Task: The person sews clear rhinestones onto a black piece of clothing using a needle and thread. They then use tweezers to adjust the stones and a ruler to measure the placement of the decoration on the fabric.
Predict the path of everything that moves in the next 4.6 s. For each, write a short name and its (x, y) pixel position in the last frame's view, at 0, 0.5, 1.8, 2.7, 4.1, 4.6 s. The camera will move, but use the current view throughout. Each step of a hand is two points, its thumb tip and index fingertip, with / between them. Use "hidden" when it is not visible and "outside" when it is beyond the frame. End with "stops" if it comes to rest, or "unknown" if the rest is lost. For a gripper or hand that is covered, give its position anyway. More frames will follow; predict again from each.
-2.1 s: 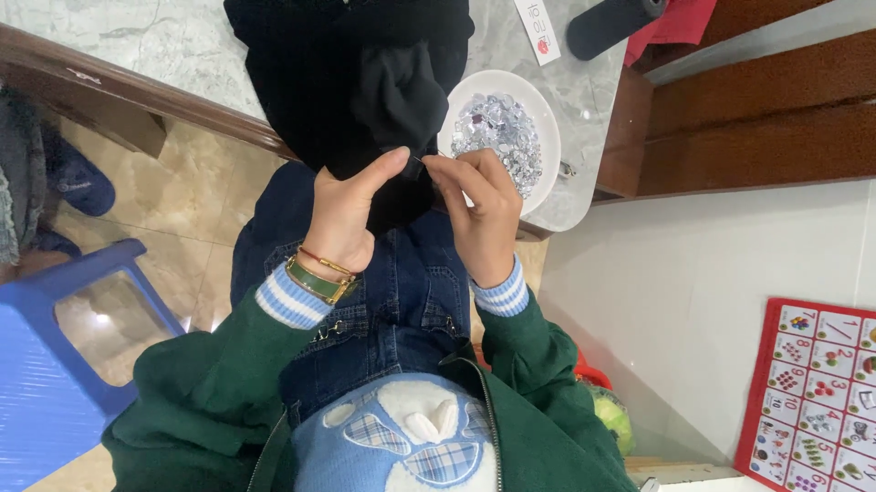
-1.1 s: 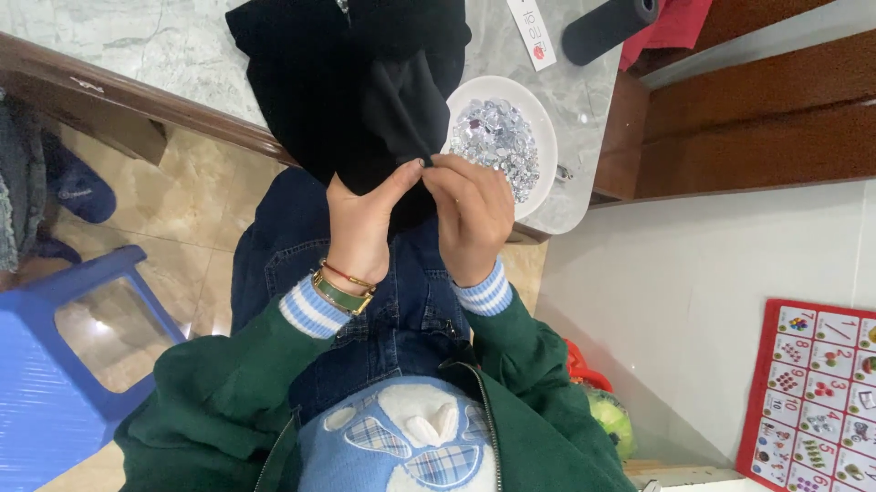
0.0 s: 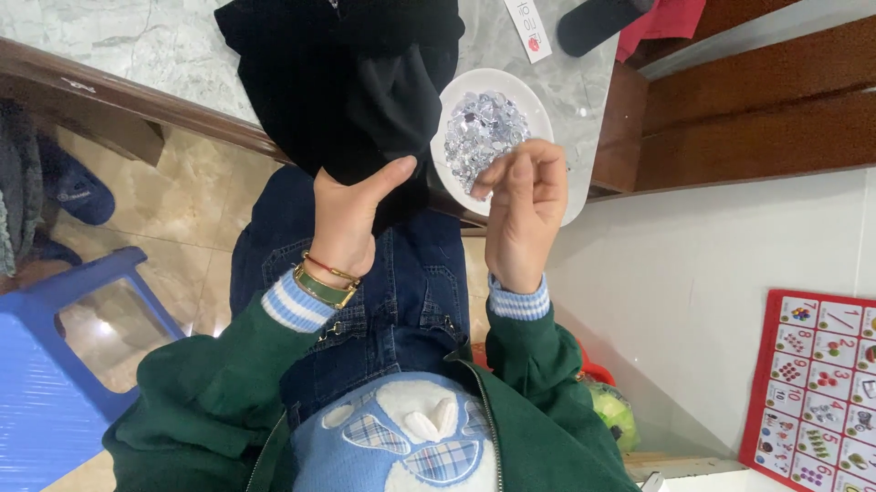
right hand: (524, 159)/(519, 152) (441, 169)/(431, 161) (425, 167)/(427, 151) (469, 163)/(469, 159) (423, 183)/(442, 161) (449, 153)/(444, 147)

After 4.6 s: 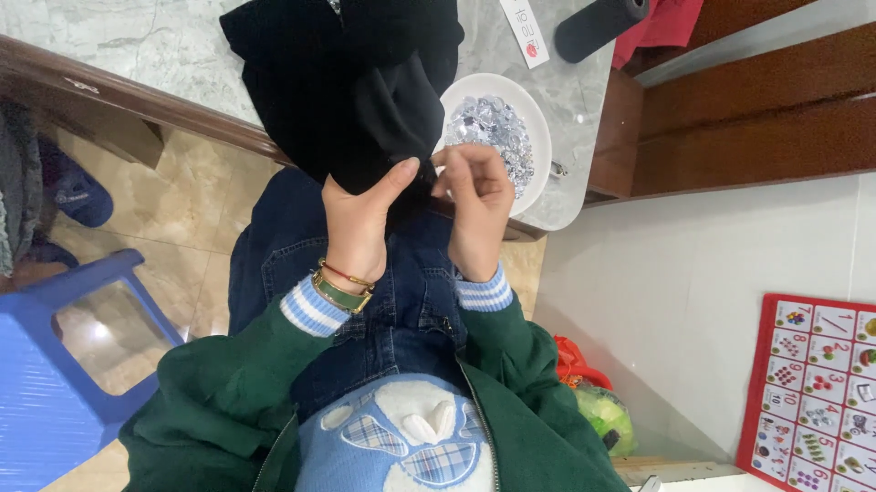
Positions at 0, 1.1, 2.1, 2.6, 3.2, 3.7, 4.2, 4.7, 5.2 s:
sewing needle: hidden (463, 183) (422, 168) (422, 167) (423, 168) (423, 167) (423, 169) (416, 153) hidden
right hand: (452, 152)/(448, 146) (519, 161)/(511, 158) (440, 175)/(432, 167) (440, 176)/(431, 167) (438, 176)/(431, 168) (437, 176)/(430, 168) (436, 176)/(429, 168) (434, 175)/(431, 155) (447, 119)/(439, 128)

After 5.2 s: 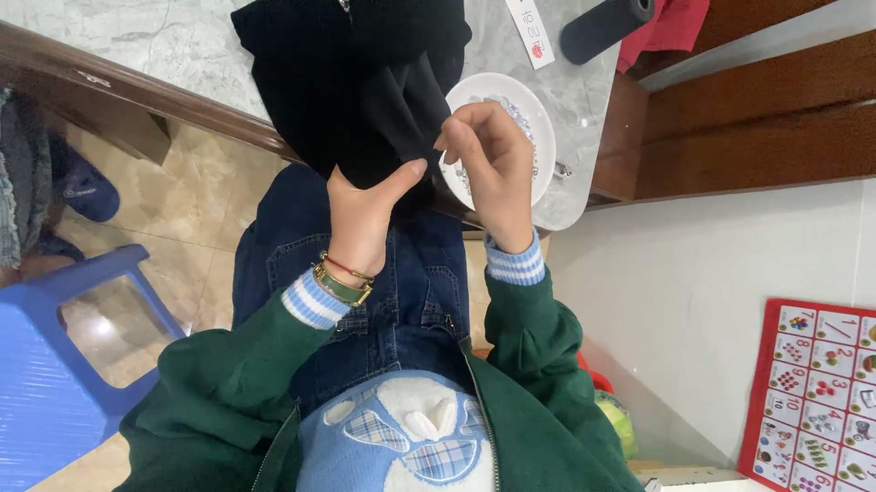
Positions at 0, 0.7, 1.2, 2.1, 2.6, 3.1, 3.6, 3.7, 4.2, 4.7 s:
sewing needle: hidden hidden (446, 174) (434, 172) (428, 171) (424, 171) (432, 168) (432, 168) (426, 174) (424, 170)
right hand: (451, 118)/(443, 127) (462, 142)/(455, 155) (479, 140)/(467, 152) (444, 179)/(447, 160) (426, 186)/(438, 163) (421, 187)/(434, 164) (427, 180)/(448, 156) (428, 179)/(449, 157) (420, 188)/(447, 163) (418, 184)/(443, 157)

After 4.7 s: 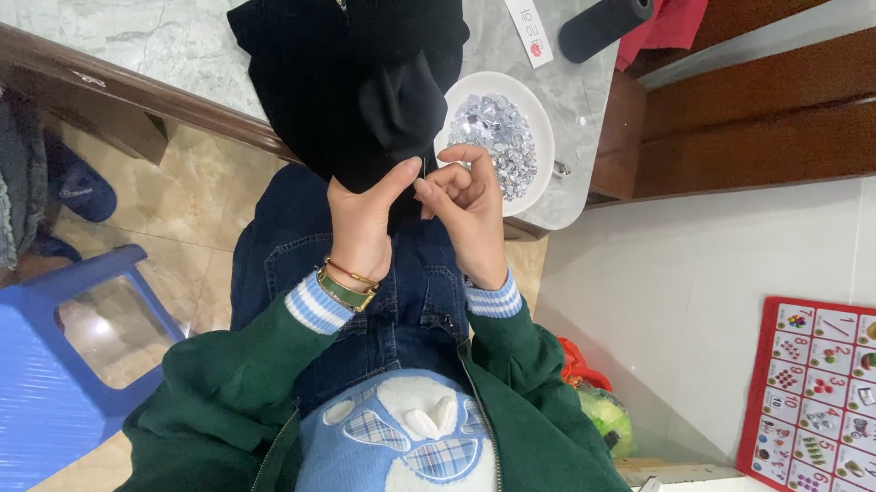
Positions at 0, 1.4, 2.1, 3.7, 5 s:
black garment with rhinestones: (352, 90) (357, 90) (387, 34) (384, 35) (383, 26)
left hand: (427, 166)/(386, 136) (429, 163)/(378, 134) (436, 117)/(397, 84) (411, 120)/(372, 85) (410, 95)/(384, 85)
right hand: (418, 182)/(443, 155) (531, 127)/(522, 130) (687, 63)/(685, 54) unknown

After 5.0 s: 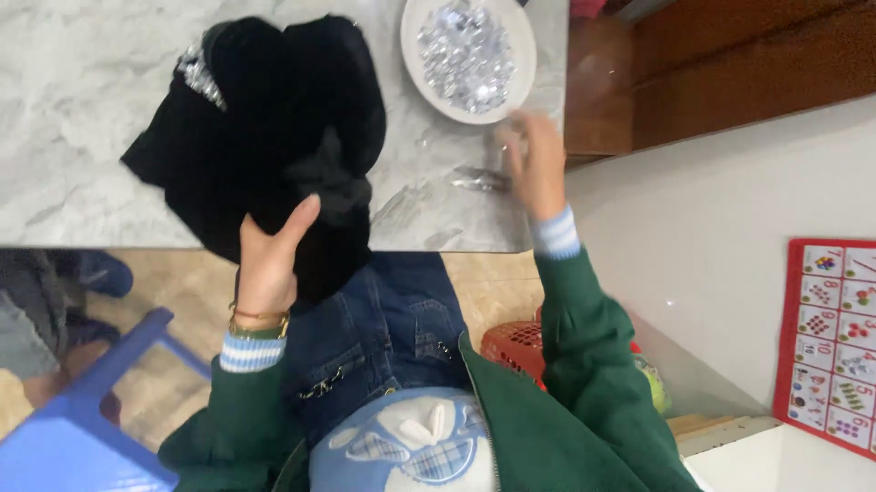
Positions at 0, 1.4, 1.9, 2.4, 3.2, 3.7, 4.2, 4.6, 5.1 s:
black garment with rhinestones: (267, 148) (262, 170) (262, 174) (288, 180) (253, 166) (309, 161) (322, 190) (423, 304) (395, 322)
white bowl of rhinestones: (468, 53) (468, 53) (468, 53) (468, 53) (455, 34) (395, 50) stops
small metal tweezers: (482, 180) (384, 220) (371, 230) (417, 211) (497, 179) stops
left hand: (319, 200)/(297, 183) (333, 215)/(320, 209) (336, 225)/(322, 217) (361, 289)/(333, 265) (119, 125)/(112, 94) (183, 74)/(189, 61) (298, 108)/(279, 79) (447, 344)/(403, 264) (101, 320)/(96, 283)
right hand: (505, 131)/(512, 116) (385, 226)/(387, 216) (374, 230)/(379, 227) (503, 177)/(506, 159) (497, 83)/(525, 53) (477, 104)/(504, 67) (476, 158)/(501, 111) (466, 242)/(474, 227) (630, 292)/(678, 243)

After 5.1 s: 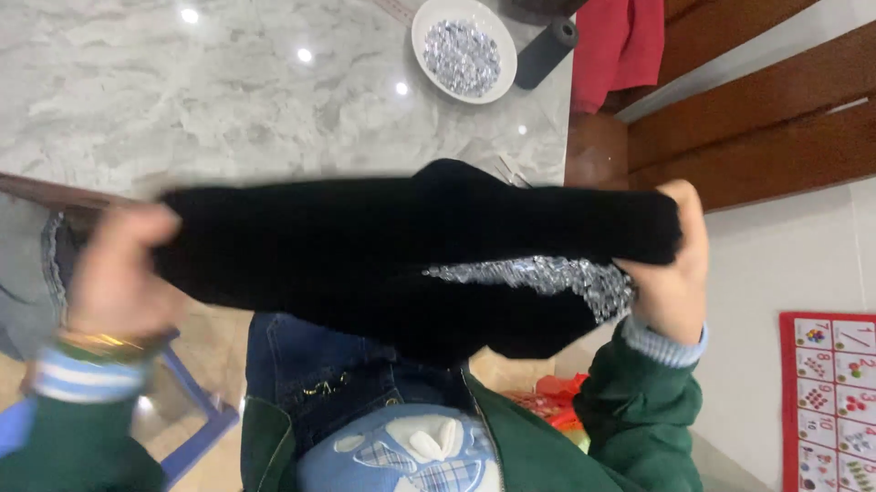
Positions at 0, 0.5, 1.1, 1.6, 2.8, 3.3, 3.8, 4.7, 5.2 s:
black garment with rhinestones: (418, 253) (380, 197) (363, 195) (367, 197) (362, 183) (336, 152) stops
left hand: (173, 251)/(178, 221) (281, 106)/(235, 52) (223, 105)/(219, 98) (235, 94)/(236, 92) outside (333, 137)/(303, 88) (292, 151)/(251, 99) (380, 155)/(377, 105) (379, 148)/(374, 96)
right hand: (602, 244)/(638, 210) (522, 192)/(538, 169) (523, 188)/(523, 184) (557, 177)/(550, 196) (538, 133)/(539, 136) (403, 197)/(410, 153) (400, 216)/(407, 166) (422, 76)/(418, 50) (359, 16)/outside

